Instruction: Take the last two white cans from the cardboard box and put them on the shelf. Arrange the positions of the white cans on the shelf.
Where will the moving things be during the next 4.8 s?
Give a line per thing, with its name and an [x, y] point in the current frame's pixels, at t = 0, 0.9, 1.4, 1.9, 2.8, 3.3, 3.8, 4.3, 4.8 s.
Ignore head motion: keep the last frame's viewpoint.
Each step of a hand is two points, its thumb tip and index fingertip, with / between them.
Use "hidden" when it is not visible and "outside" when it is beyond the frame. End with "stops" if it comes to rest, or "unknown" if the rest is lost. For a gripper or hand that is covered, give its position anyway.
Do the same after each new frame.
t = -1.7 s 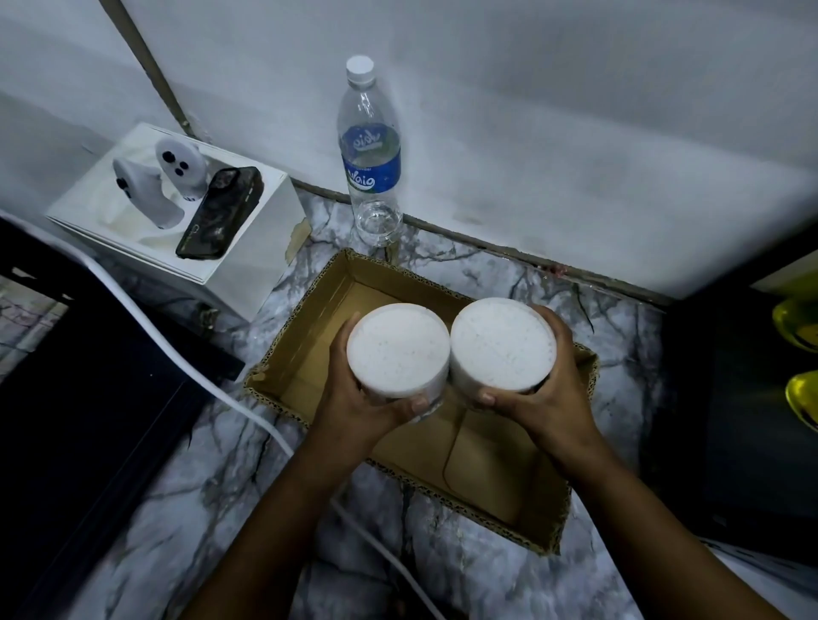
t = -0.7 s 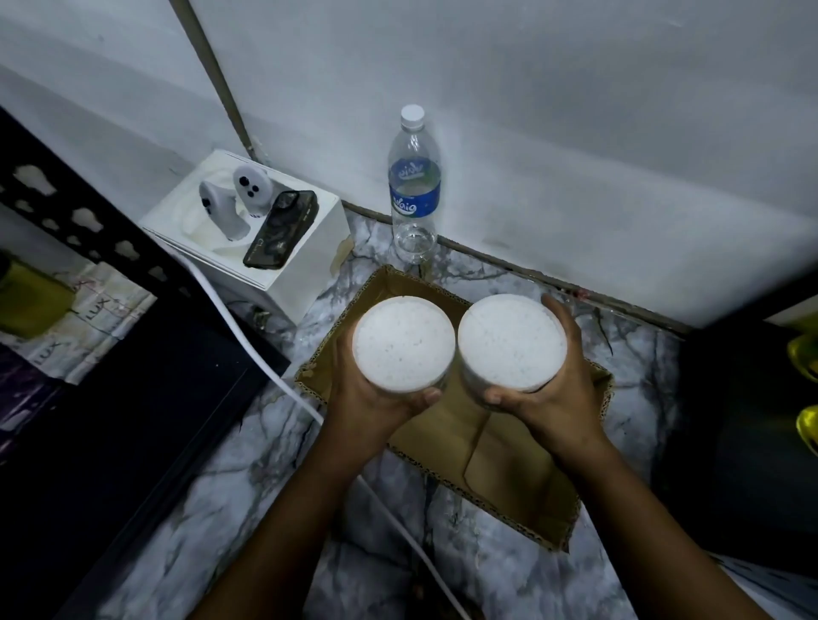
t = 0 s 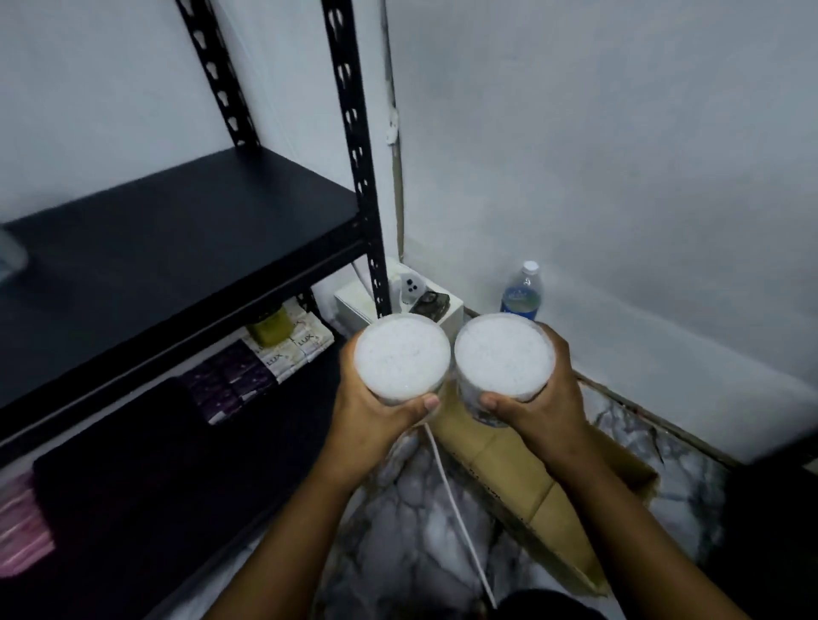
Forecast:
white can with green picture label: [403, 364] outside outside outside outside outside outside outside outside
white can with blue cartoon label: [502, 366] [102, 300] outside outside outside outside outside outside outside
left hand: [440, 399]/[384, 335] outside outside outside outside outside outside outside outside
right hand: [476, 403]/[525, 323] outside/[68, 207] outside outside outside outside outside outside outside

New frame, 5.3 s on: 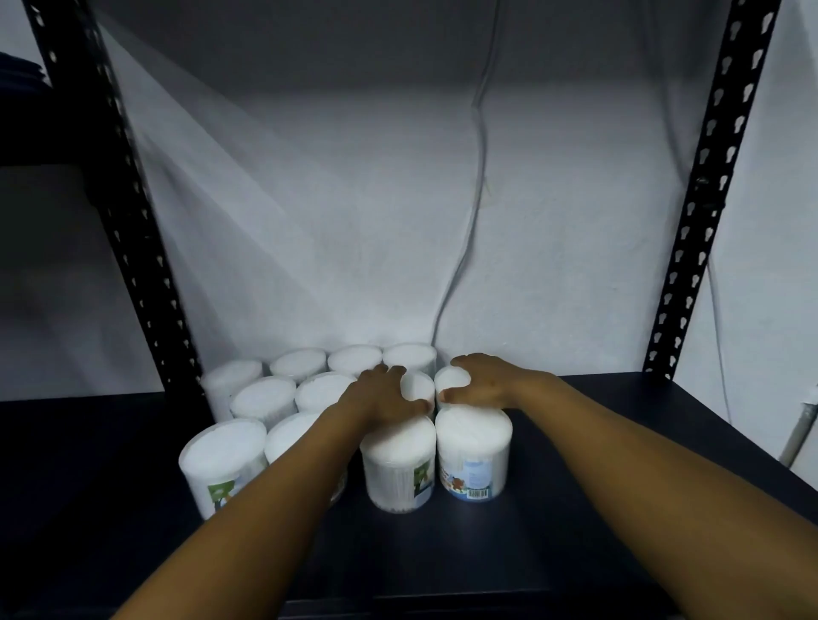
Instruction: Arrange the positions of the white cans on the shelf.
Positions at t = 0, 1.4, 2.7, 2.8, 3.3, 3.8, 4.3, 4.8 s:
white can with green picture label: [409, 394] [472, 370] [533, 413] [532, 412] [534, 412] stops
white can with blue cartoon label: [461, 389] [537, 373] [593, 412] [593, 411] [594, 410] stops
left hand: [431, 404]/[402, 373] [492, 369]/[464, 329] [549, 411]/[518, 376] [550, 413]/[520, 374] [552, 410]/[522, 373] [553, 406]/[521, 375] [548, 409]/[525, 379] [548, 408]/[527, 378]
right hand: [438, 398]/[452, 377] [520, 361]/[521, 325] [584, 413]/[583, 376] [583, 414]/[583, 376] [579, 410]/[580, 374] [578, 408]/[582, 374] [585, 411]/[584, 376] [587, 410]/[587, 374]

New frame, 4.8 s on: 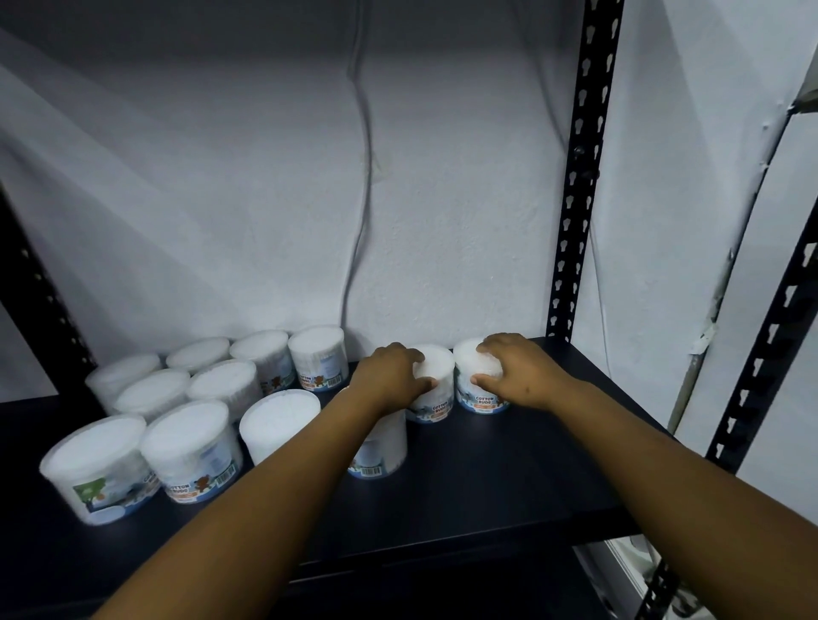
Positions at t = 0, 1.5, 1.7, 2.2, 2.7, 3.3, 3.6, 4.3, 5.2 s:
white can with green picture label: [281, 433] [281, 433] [281, 433] [281, 433] [281, 433] [281, 433] [281, 433] [283, 443] [375, 437]
white can with blue cartoon label: [373, 435] [373, 435] [373, 435] [373, 435] [373, 435] [373, 435] [373, 435] [372, 431] [463, 422]
left hand: [434, 378]/[420, 350] [435, 378]/[418, 351] [435, 379]/[418, 352] [434, 378]/[419, 351] [434, 380]/[421, 351] [425, 384]/[404, 359] [374, 403]/[356, 384] [302, 445]/[294, 386] [400, 439]/[383, 385]
right hand: [471, 376]/[477, 343] [476, 375]/[480, 342] [480, 375]/[479, 343] [476, 375]/[480, 341] [481, 378]/[482, 342] [457, 381]/[464, 350] [405, 398]/[421, 363] [328, 440]/[345, 373] [427, 426]/[437, 368]

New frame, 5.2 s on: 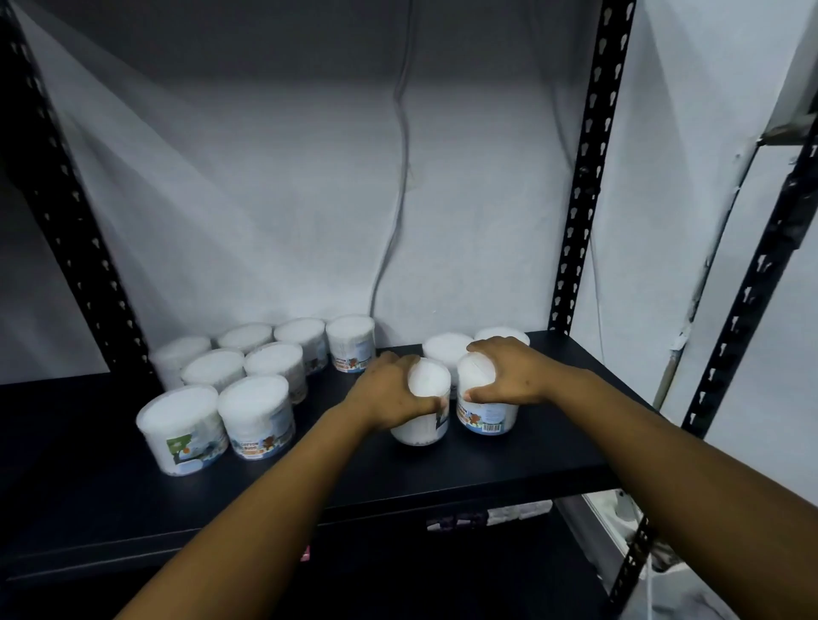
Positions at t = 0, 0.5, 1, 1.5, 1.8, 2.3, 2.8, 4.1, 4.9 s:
white can with green picture label: [421, 403] [462, 410] [464, 408] [465, 400] [463, 397] stops
white can with blue cartoon label: [487, 395] [524, 399] [525, 401] [526, 392] [524, 390] [520, 387] stops
left hand: [443, 403]/[424, 362] [494, 408]/[461, 371] [476, 410]/[453, 379] [478, 403]/[457, 375] [475, 400]/[455, 373] [476, 395]/[450, 360] stops
right hand: [464, 393]/[468, 349] [507, 403]/[507, 353] [518, 408]/[519, 366] [526, 398]/[521, 361] [523, 395]/[519, 359] [513, 391]/[516, 351] [510, 385]/[509, 356] stops

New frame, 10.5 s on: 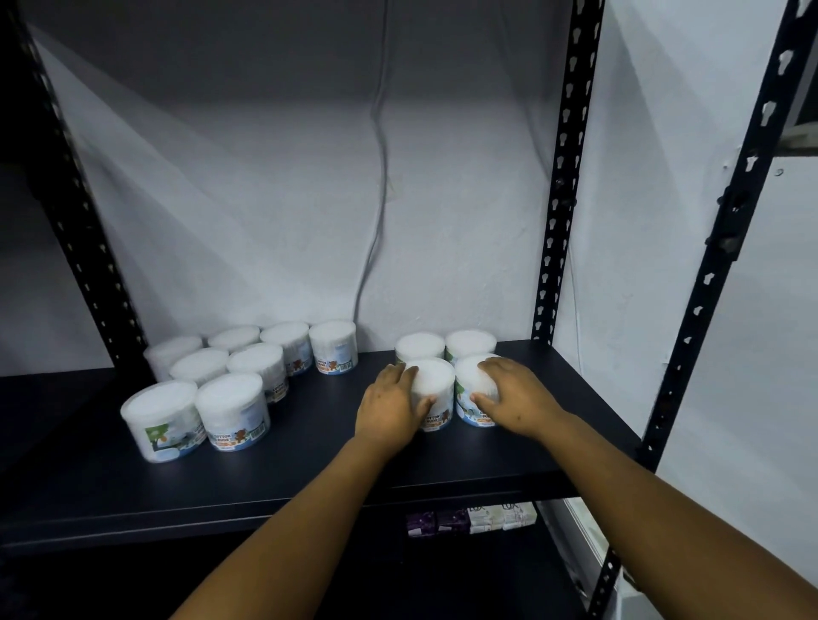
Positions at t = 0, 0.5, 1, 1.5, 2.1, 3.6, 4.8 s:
white can with green picture label: [164, 421] [164, 421] [164, 421] [165, 420] [177, 422] [306, 382] [315, 376]
white can with blue cartoon label: [233, 412] [233, 412] [233, 412] [231, 412] [237, 413] [362, 374] [362, 371]
left hand: [431, 393]/[413, 361] [395, 396]/[374, 364] [264, 411]/[248, 381] [168, 415]/[153, 381] [180, 418]/[167, 381] [315, 377]/[304, 350] [311, 377]/[304, 350]
right hand: [472, 395]/[480, 362] [432, 398]/[447, 363] [304, 412]/[336, 372] [197, 416]/[238, 377] [196, 423]/[231, 381] [331, 377]/[354, 341] [344, 375]/[349, 341]

